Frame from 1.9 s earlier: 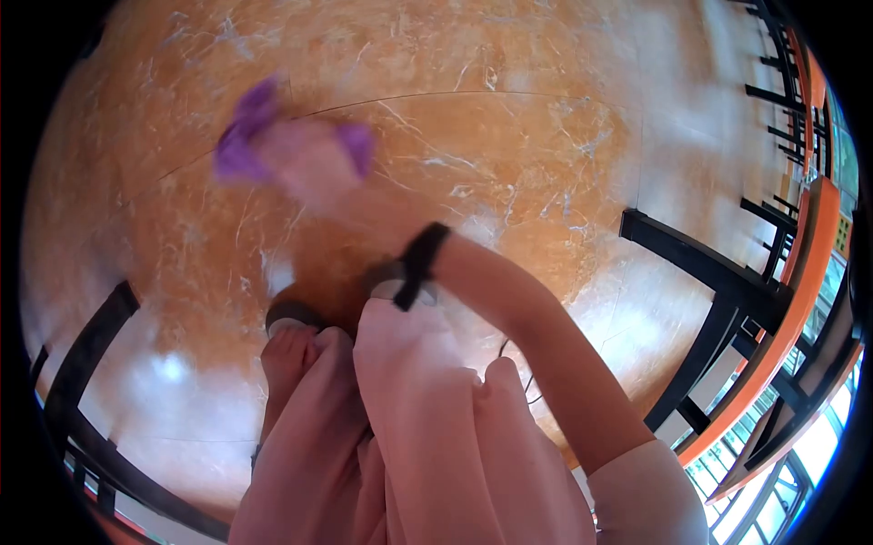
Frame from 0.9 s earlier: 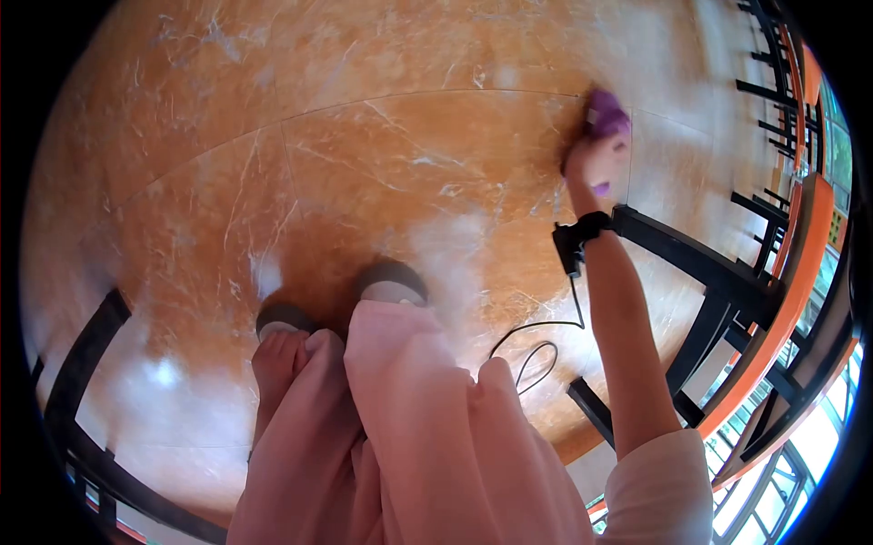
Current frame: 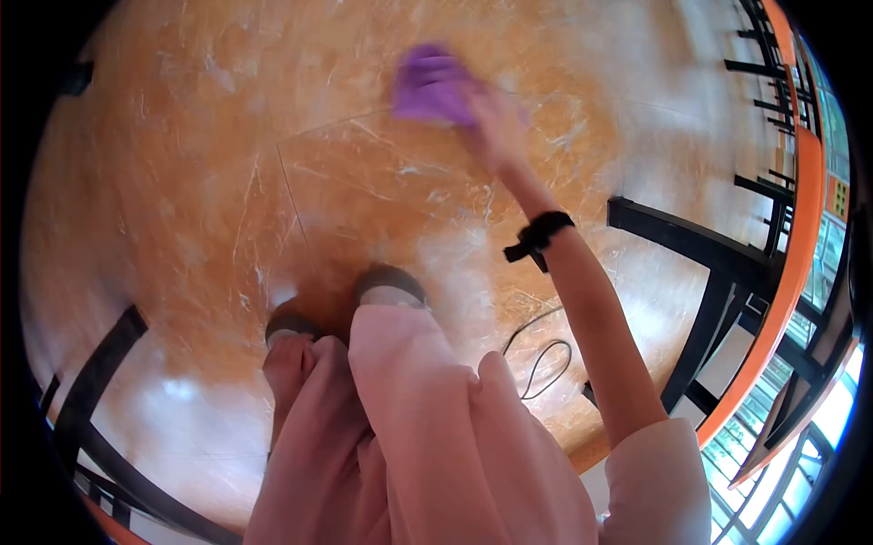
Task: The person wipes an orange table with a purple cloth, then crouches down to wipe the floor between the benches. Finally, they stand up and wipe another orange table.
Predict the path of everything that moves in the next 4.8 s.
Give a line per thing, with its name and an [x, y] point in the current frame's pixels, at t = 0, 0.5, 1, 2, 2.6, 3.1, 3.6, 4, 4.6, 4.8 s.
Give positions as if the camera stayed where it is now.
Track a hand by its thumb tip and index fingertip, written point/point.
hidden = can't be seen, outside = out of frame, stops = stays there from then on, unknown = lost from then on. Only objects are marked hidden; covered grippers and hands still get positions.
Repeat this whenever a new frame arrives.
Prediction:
purple cloth: [439, 89] [598, 144] [595, 139] [598, 188] [480, 6] outside [558, 44] outside outside [539, 25]
left hand: [306, 342]/[309, 337] [310, 344]/[308, 343] [327, 353]/[320, 363] [264, 130]/[258, 135] [242, 116]/[253, 124] [207, 126]/[216, 132] [141, 144]/[146, 134] [210, 109]/[209, 107] [202, 106]/[202, 110] [204, 109]/[202, 109]
right hand: [463, 121]/[458, 97] [582, 154]/[609, 147] [582, 152]/[608, 142] [599, 195]/[611, 176] [497, 26]/outside [291, 2]/outside [555, 52]/[577, 46] outside outside [530, 14]/[553, 13]

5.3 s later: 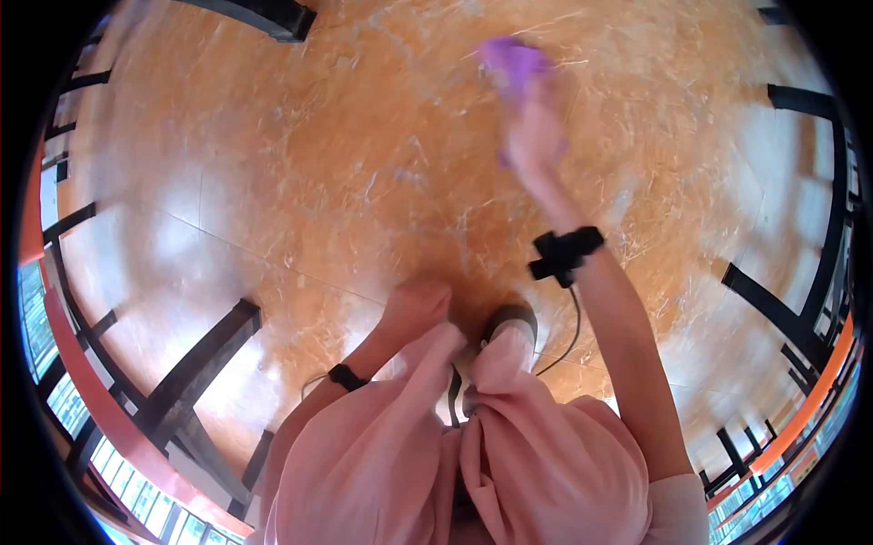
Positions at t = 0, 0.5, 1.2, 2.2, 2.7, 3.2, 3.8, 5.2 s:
purple cloth: [518, 76] [425, 185] [641, 292] [553, 190] [374, 307] [671, 284] [429, 195] [361, 165]
left hand: [445, 295]/[441, 293] [445, 297]/[442, 294] [484, 332]/[470, 327] [468, 358]/[459, 353] [468, 354]/[466, 348] [473, 355]/[465, 348] [478, 354]/[467, 348] [469, 355]/[465, 348]
right hand: [518, 108]/[529, 94] [466, 202]/[443, 180] [629, 295]/[656, 296] [562, 225]/[550, 194] [373, 310]/[356, 313] [666, 288]/[686, 283] [443, 219]/[432, 202] [393, 164]/[374, 152]

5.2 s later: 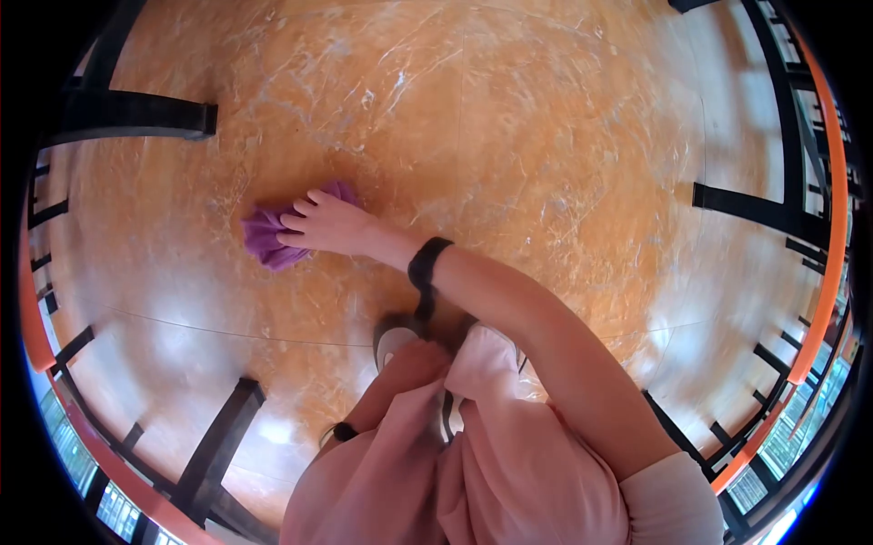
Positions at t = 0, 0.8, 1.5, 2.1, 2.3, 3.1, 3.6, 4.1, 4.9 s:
purple cloth: [284, 229] [637, 118] [398, 150] [645, 253] [645, 254] [645, 255] [651, 346] [704, 212] outside
left hand: [447, 368]/[443, 363] [446, 367]/[439, 364] [446, 367]/[440, 363] [500, 443]/[497, 428] [519, 275]/[507, 275] [503, 180]/[494, 173] [518, 158]/[518, 156] [519, 159]/[512, 159] [461, 98]/[443, 112]
right hand: [311, 218]/[291, 214] [614, 112]/[636, 118] [439, 172]/[419, 147] [626, 278]/[655, 263] [625, 277]/[657, 264] [637, 287]/[661, 264] [652, 360]/[659, 353] [715, 225]/[718, 213] [417, 15]/outside

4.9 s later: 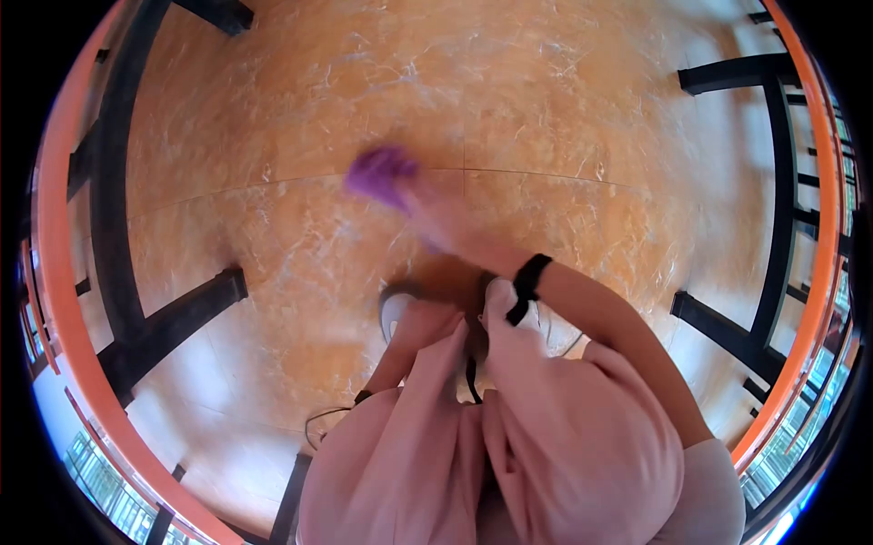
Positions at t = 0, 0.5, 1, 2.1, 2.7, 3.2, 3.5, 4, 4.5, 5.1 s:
purple cloth: [389, 184] [615, 178] [520, 135] [637, 172] [330, 166] [595, 115] [493, 219] [618, 181] [663, 57] hidden
left hand: [461, 314]/[447, 318] [461, 312]/[444, 318] [460, 313]/[446, 319] [461, 313]/[445, 320] [460, 317]/[448, 323] [459, 315]/[446, 322] [504, 460]/[487, 444] [255, 371]/[261, 360] [132, 481]/[117, 476] [142, 492]/[152, 504]
right hand: [416, 212]/[405, 184] [612, 204]/[627, 186] [510, 172]/[528, 151] [623, 164]/[636, 166] [370, 147]/[341, 147] [593, 145]/[607, 121] [531, 239]/[517, 209] [636, 191]/[613, 173] [690, 46]/[651, 33] unknown

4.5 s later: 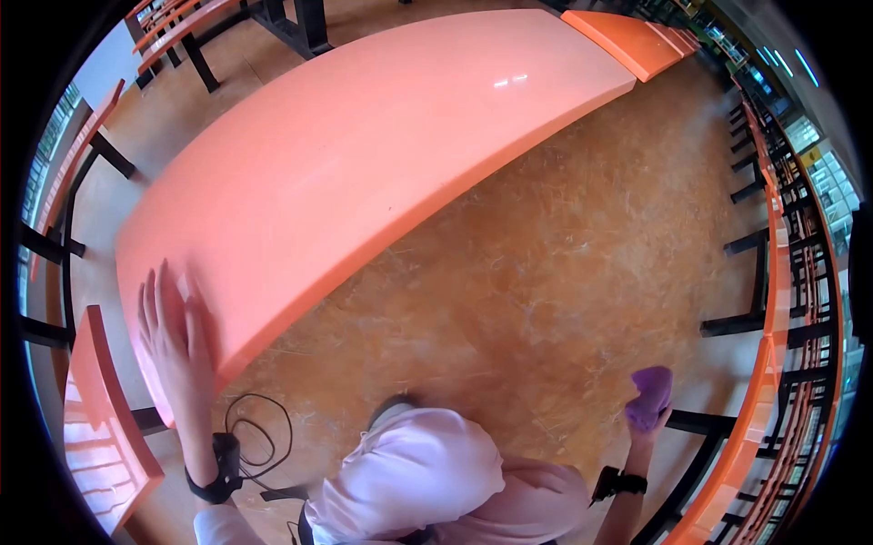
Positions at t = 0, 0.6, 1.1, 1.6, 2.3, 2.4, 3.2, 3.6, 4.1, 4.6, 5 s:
purple cloth: [649, 398] [712, 207] [573, 39] [374, 39] [545, 34] [497, 30] [427, 60] [143, 397] [523, 55] [122, 341] [511, 39]
left hand: [188, 302]/[166, 270] [140, 290]/[117, 294] [136, 283]/[114, 289] [132, 286]/[112, 291] [130, 284]/[113, 291] [130, 284]/[113, 292] [120, 342]/[154, 324] [107, 364]/[143, 329] [117, 345]/[150, 329] [116, 363]/[145, 336] [128, 344]/[158, 363]
right hand: [668, 399]/[655, 382] [717, 194]/[715, 193] [599, 27]/[574, 33] [392, 53]/[390, 37] [543, 50]/[549, 33] [501, 49]/[506, 29] [435, 85]/[432, 50] [179, 363]/[147, 363] [507, 70]/[522, 49] [157, 292]/[129, 293] [525, 46]/[526, 25]

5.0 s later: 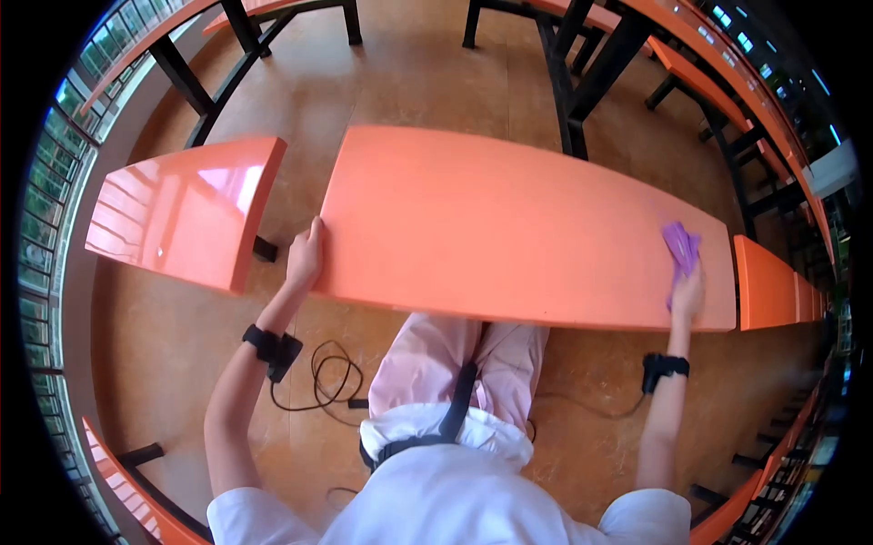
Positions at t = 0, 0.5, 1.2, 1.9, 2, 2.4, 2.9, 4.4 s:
purple cloth: [681, 253] [674, 219] [497, 150] [695, 287] [653, 266] [463, 275] [631, 255] outside
left hand: [315, 215]/[321, 240] [319, 215]/[320, 233] [318, 215]/[318, 233] [326, 213]/[320, 224] [327, 213]/[324, 223] [317, 212]/[320, 217] [309, 213]/[327, 219] [404, 383]/[382, 386]
right hand: [683, 265]/[696, 252] [666, 219]/[669, 216] [538, 167]/[517, 140] [686, 307]/[698, 288] [645, 295]/[656, 272] [484, 299]/[473, 267] [627, 291]/[641, 262] outside

